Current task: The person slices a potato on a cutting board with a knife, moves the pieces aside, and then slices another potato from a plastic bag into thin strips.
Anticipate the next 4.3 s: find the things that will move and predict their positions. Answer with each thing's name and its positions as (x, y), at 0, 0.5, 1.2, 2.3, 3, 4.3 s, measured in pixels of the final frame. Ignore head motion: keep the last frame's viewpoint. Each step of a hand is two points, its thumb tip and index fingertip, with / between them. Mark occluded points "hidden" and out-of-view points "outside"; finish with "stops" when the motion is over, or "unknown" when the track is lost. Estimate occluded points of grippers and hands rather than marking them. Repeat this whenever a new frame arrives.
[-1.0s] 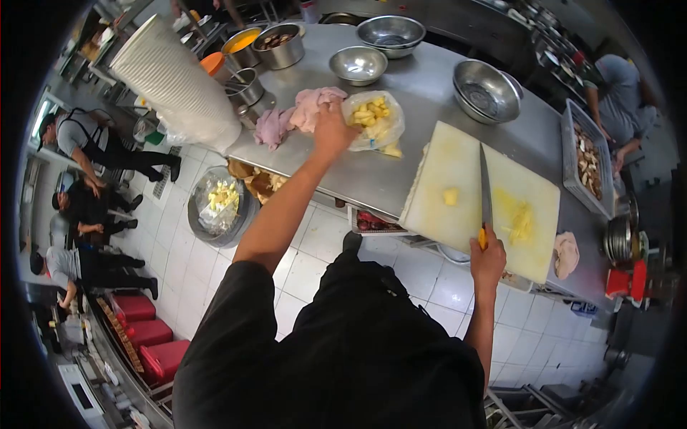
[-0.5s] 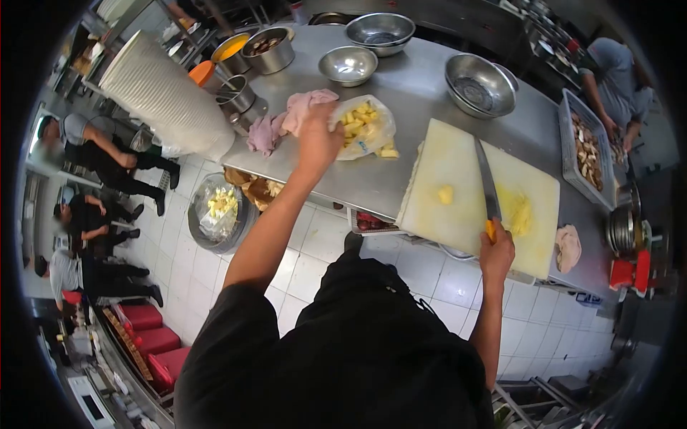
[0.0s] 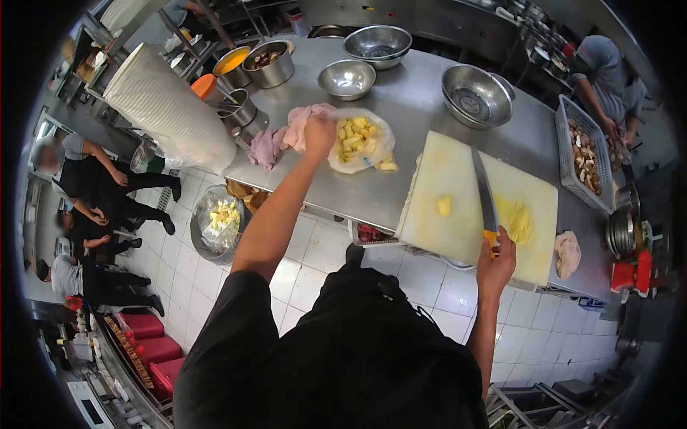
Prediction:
knife with orange handle: (486, 204) (488, 213) (488, 213) (488, 213) (494, 220) (497, 233)
clear plastic bag of potato pieces: (360, 142) (319, 153) (312, 150) (316, 159) stops
left hand: (334, 120)/(330, 114) (273, 131)/(262, 126) (275, 157)/(273, 152) (426, 257)/(432, 247) (456, 232)/(461, 223) (427, 218)/(430, 207)
right hand: (486, 242)/(500, 227) (439, 227)/(446, 210) (323, 137)/(325, 131) (506, 247)/(514, 234) (492, 270)/(503, 257) (491, 270)/(501, 259)

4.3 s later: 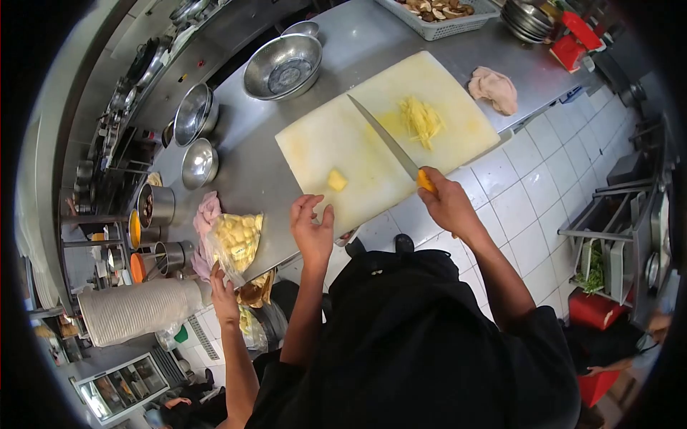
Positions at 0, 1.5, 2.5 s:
knife with orange handle: (399, 153) (357, 182) (350, 192)
peeled potato chunk: (337, 180) (340, 185) (319, 185)
left hand: (329, 208)/(321, 198) (344, 195)/(337, 181) (317, 193)/(312, 186)
right hand: (422, 191)/(425, 170) (377, 209)/(378, 190) (370, 221)/(371, 201)

